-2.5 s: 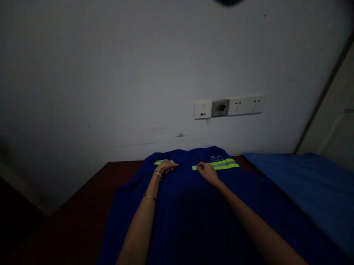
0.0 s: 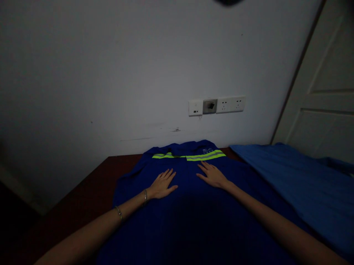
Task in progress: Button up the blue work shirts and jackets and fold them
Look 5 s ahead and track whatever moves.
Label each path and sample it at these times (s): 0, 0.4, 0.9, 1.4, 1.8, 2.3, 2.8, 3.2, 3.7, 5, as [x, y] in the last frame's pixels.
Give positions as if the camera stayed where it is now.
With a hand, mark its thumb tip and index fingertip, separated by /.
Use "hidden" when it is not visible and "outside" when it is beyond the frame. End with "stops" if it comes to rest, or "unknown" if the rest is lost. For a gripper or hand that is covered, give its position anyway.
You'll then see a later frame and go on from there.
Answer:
dark blue work jacket with reflective stripes: [188, 200] [187, 204] [186, 197] [187, 196] [189, 196] [190, 195] [191, 194] stops
left hand: [176, 187]/[177, 173] [173, 183]/[173, 176] [175, 148]/[176, 146] [176, 151]/[179, 150] [181, 158]/[184, 159] [184, 162]/[186, 161] [186, 162]/[187, 163] [185, 161]/[187, 160] [184, 156]/[187, 156] [185, 157]/[188, 156]
right hand: [198, 175]/[198, 165] [200, 179]/[200, 170] [193, 150]/[190, 148] [194, 151]/[193, 147] [185, 163]/[188, 161] [190, 160]/[190, 160] [194, 160]/[192, 158] [196, 159]/[194, 156] [200, 156]/[195, 153] [206, 163]/[203, 160]

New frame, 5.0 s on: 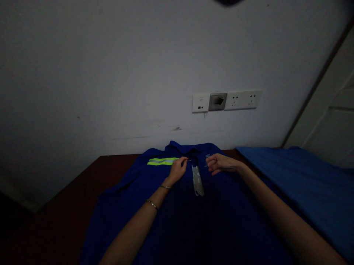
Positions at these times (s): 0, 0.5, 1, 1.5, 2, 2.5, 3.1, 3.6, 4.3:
left hand: [187, 161]/[190, 160] [186, 161]/[189, 159] [187, 160]/[190, 158] [187, 166]/[192, 164] [190, 158]/[190, 159] [185, 155]/[185, 148] [189, 170]/[191, 172] [188, 169]/[190, 168] [189, 167]/[192, 166]
right hand: [212, 171]/[208, 166] [203, 162]/[200, 157] [195, 158]/[192, 154] [197, 168]/[192, 165] [194, 173]/[190, 168] [195, 173]/[190, 171] [198, 165]/[198, 165] [194, 165]/[196, 167] [194, 165]/[191, 167]

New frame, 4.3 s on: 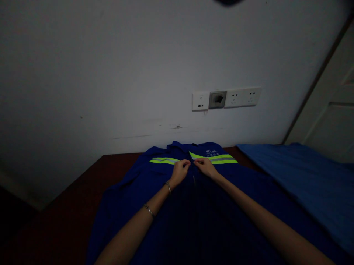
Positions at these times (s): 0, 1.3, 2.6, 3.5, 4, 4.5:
left hand: [190, 164]/[193, 164] [189, 164]/[192, 164] [188, 163]/[186, 156] [188, 162]/[189, 162] [187, 162]/[188, 163] [190, 163]/[192, 160]

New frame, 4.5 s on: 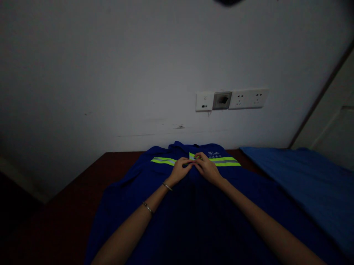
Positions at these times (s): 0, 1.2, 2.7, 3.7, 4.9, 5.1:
dark blue work jacket with reflective stripes: [198, 205] [197, 206] [197, 207] [189, 207] stops
left hand: [191, 164]/[194, 161] [191, 166]/[193, 164] [167, 163]/[169, 154] [153, 172]/[159, 172] [166, 173]/[167, 172] [166, 172]/[167, 172]
right hand: [195, 164]/[193, 164] [194, 165]/[192, 164] [195, 161]/[191, 159] [168, 174]/[166, 173] [171, 160]/[170, 161] [171, 160]/[170, 160]

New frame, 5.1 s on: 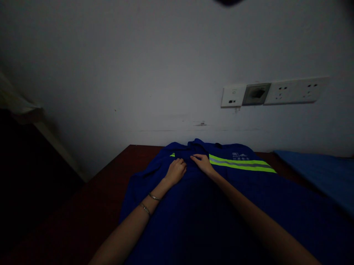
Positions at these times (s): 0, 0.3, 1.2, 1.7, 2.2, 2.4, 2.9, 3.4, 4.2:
left hand: [186, 168]/[186, 168] [185, 166]/[187, 166] [184, 165]/[187, 165] [183, 164]/[186, 164] [184, 163]/[186, 163] [184, 162]/[186, 163] [184, 163]/[186, 163] [184, 163]/[186, 163] [184, 159]/[184, 158]

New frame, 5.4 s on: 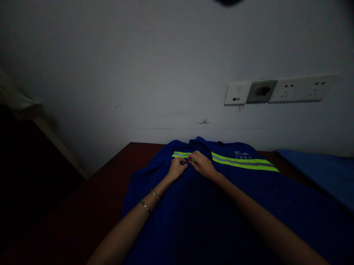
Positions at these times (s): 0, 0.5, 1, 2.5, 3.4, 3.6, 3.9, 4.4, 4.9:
dark blue work jacket with reflective stripes: [212, 204] [213, 204] [213, 204] [213, 205] [213, 205] [212, 206] [211, 206] [219, 212] [219, 208]
left hand: [187, 164]/[189, 164] [186, 164]/[187, 162] [186, 163]/[188, 162] [185, 161]/[187, 161] [184, 163]/[188, 162] [184, 163]/[188, 162] [180, 161]/[186, 160] [190, 160]/[197, 160] [240, 159]/[248, 159]
right hand: [191, 162]/[188, 160] [190, 160]/[191, 164] [190, 161]/[191, 164] [190, 161]/[189, 163] [189, 162]/[189, 162] [191, 157]/[190, 156] [213, 146]/[209, 145] [276, 159]/[267, 158] [270, 170]/[260, 169]

